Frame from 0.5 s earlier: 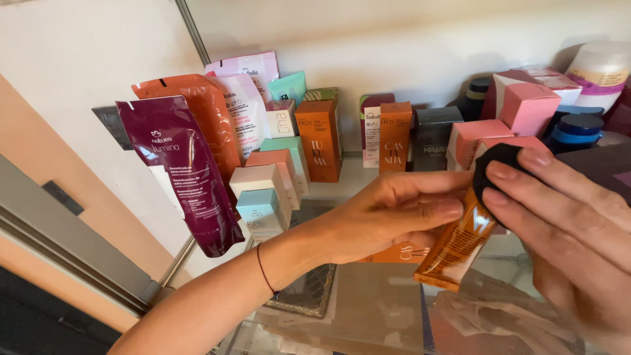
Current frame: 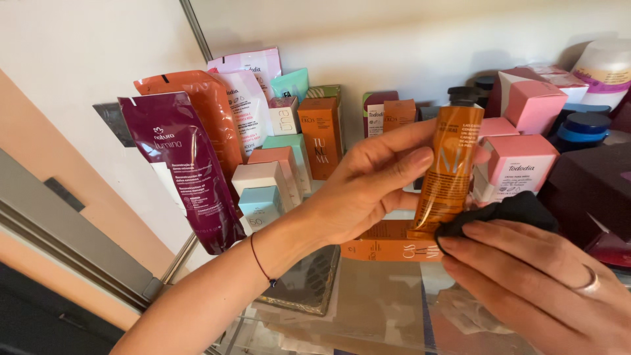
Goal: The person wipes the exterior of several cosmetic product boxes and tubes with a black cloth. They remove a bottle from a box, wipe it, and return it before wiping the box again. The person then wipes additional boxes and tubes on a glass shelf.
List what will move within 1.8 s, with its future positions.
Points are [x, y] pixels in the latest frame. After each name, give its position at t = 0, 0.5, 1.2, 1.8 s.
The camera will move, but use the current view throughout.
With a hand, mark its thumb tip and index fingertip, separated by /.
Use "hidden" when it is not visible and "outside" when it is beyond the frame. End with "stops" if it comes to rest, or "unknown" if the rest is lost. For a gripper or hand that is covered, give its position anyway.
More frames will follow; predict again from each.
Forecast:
orange cream tube with black cap: [449, 166] [464, 207] [485, 202] [454, 166]
black cloth: [503, 214] [534, 194] [546, 232] [486, 261]
left hand: [427, 165]/[469, 126] [448, 227]/[479, 176] [470, 239]/[487, 160] [447, 198]/[431, 117]
right hand: [484, 331]/[443, 259] [536, 255]/[500, 215] [563, 216]/[550, 181] [491, 236]/[475, 195]

